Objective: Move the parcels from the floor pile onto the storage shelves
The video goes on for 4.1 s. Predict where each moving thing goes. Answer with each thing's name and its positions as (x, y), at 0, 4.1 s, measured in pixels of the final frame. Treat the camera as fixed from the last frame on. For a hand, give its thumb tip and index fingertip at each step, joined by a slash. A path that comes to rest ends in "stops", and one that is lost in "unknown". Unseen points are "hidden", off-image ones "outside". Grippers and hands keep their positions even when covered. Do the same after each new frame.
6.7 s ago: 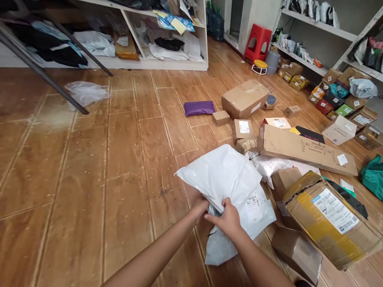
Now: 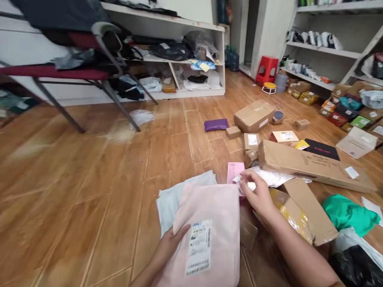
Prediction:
pale pink plastic mailer: (205, 233) (186, 192)
green plastic mailer: (350, 214) (154, 252)
left hand: (191, 225)/(188, 227) (150, 227)/(138, 211)
right hand: (238, 181)/(235, 178) (206, 241)/(193, 259)

